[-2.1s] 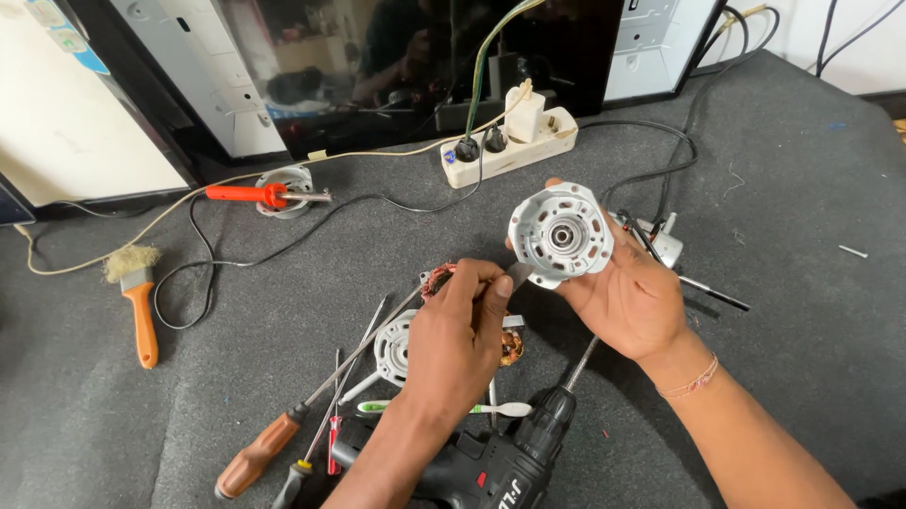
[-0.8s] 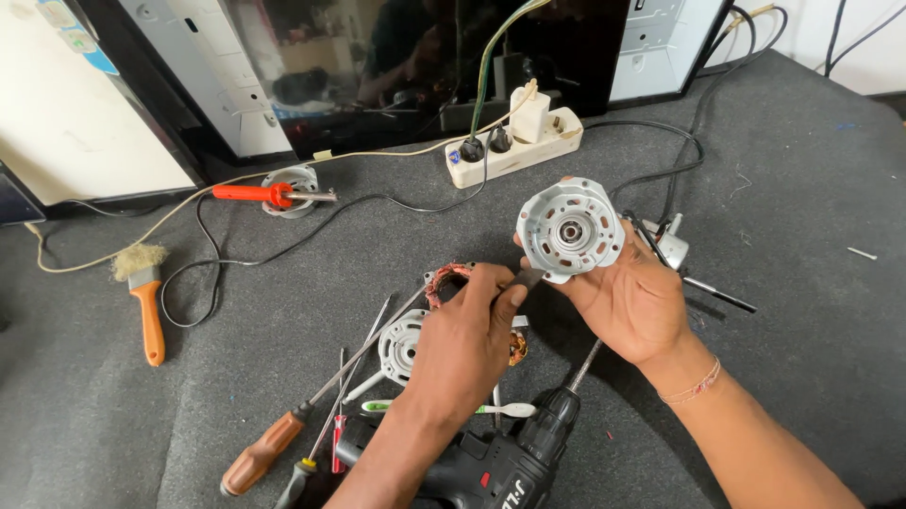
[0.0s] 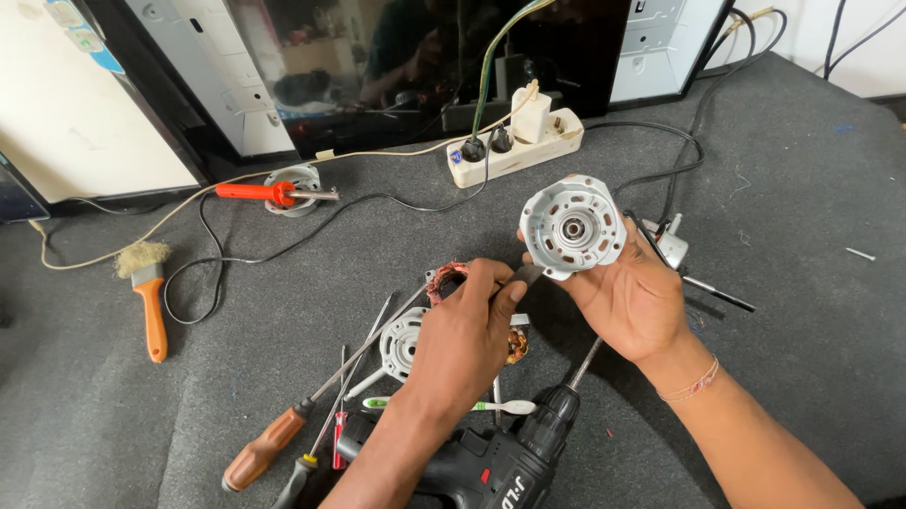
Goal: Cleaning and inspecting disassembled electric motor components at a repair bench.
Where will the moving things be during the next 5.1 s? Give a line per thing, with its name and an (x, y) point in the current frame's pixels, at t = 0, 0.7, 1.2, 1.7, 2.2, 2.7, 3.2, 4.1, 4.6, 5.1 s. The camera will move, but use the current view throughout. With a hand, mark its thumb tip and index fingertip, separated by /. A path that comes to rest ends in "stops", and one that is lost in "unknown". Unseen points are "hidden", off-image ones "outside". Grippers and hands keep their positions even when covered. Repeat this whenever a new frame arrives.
silver motor end cover: (572, 228) (573, 228) (578, 225) (571, 246) (552, 276) (546, 278) (542, 277) (542, 276) (542, 276) (535, 280)
small dark scraping blade: (525, 277) (520, 275) (526, 276) (533, 282) (518, 284) (517, 283) (512, 273) (516, 273) (505, 270) (509, 274)
left hand: (515, 290)/(505, 282) (511, 288)/(499, 280) (513, 291)/(503, 288) (519, 295)/(513, 290) (515, 290)/(509, 295) (505, 294)/(504, 293) (497, 289)/(499, 295) (516, 296)/(509, 302) (501, 280)/(488, 287) (511, 296)/(500, 301)
right hand: (616, 240)/(582, 196) (611, 242)/(578, 193) (632, 231)/(585, 204) (620, 259)/(563, 196) (581, 306)/(529, 228) (576, 306)/(524, 233) (571, 305)/(522, 234) (572, 295)/(522, 231) (574, 284)/(523, 226) (560, 292)/(519, 234)

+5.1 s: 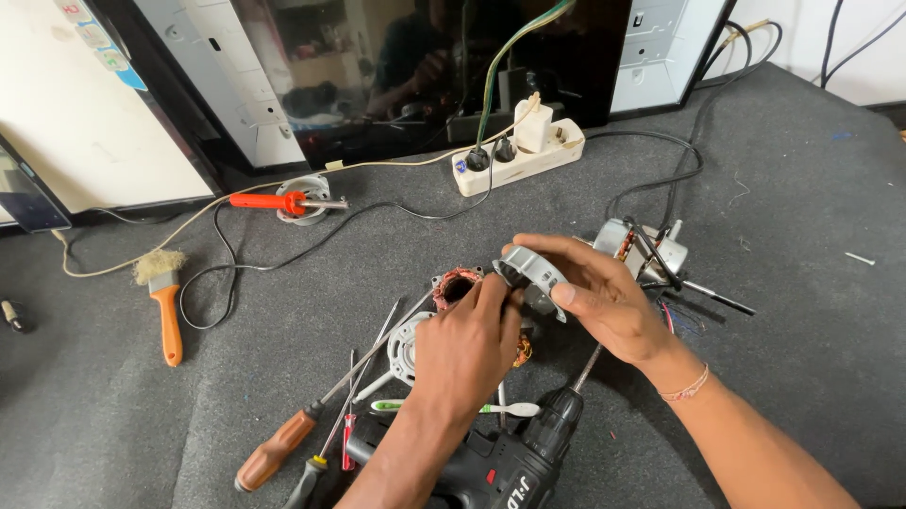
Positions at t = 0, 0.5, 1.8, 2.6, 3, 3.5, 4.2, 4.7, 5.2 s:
left hand: (512, 298)/(501, 303) (492, 289)/(484, 287) (500, 292)/(501, 297) (503, 293)/(502, 299) (492, 281)/(490, 289) (517, 305)/(513, 311) (501, 294)/(497, 298) (512, 293)/(508, 299) (519, 299)/(504, 302)
right hand: (558, 292)/(519, 238) (559, 292)/(516, 235) (556, 282)/(518, 237) (557, 285)/(519, 237) (558, 284)/(521, 237) (554, 285)/(519, 237) (560, 281)/(521, 235) (569, 288)/(521, 234) (579, 289)/(524, 231)

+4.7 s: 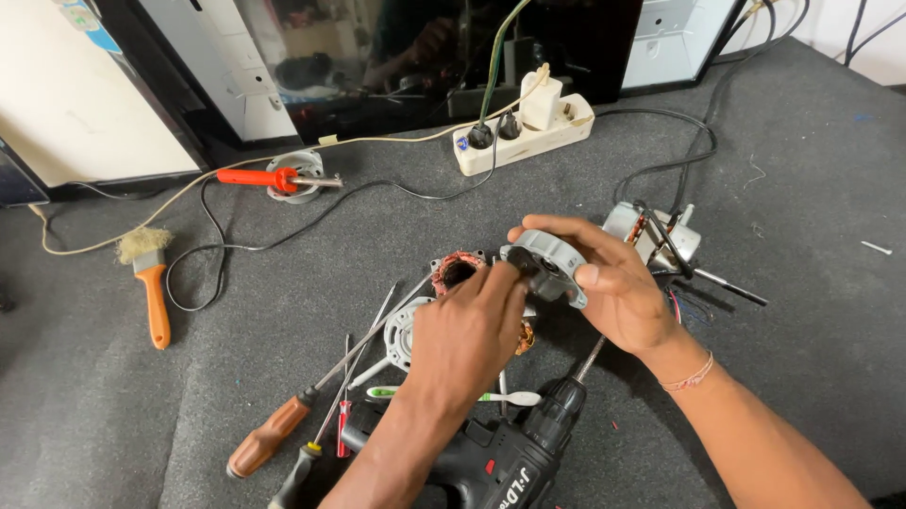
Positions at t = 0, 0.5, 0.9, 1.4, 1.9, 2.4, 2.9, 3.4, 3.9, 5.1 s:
silver motor end cover: (546, 267) (548, 265) (549, 266) (550, 266) (551, 268) (551, 268) (560, 272) (564, 279) (562, 285) (569, 284)
small dark scraping blade: (521, 263) (523, 265) (530, 271) (530, 267) (529, 268) (531, 267) (545, 283) hidden hidden hidden
left hand: (515, 281)/(510, 288) (523, 287)/(507, 290) (527, 287)/(513, 297) (529, 289)/(517, 299) (526, 288)/(514, 298) (529, 293)/(518, 295) (540, 297)/(528, 306) (538, 308)/(531, 306) (538, 312)/(536, 305) (536, 303)/(524, 304)
right hand: (579, 279)/(526, 219) (589, 280)/(529, 216) (585, 279)/(527, 215) (589, 282)/(530, 217) (589, 286)/(531, 222) (590, 290)/(533, 222) (608, 304)/(546, 230) (606, 324)/(552, 246) (600, 329)/(544, 255) (620, 324)/(562, 263)

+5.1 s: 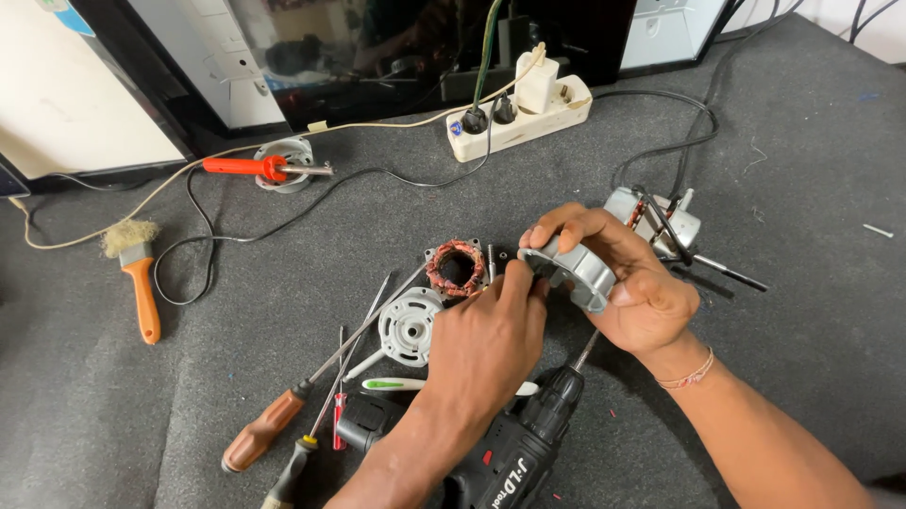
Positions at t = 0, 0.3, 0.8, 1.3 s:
left hand: (534, 292)/(522, 293) (539, 299)/(529, 301) (541, 298)/(522, 304) (546, 308)/(527, 307)

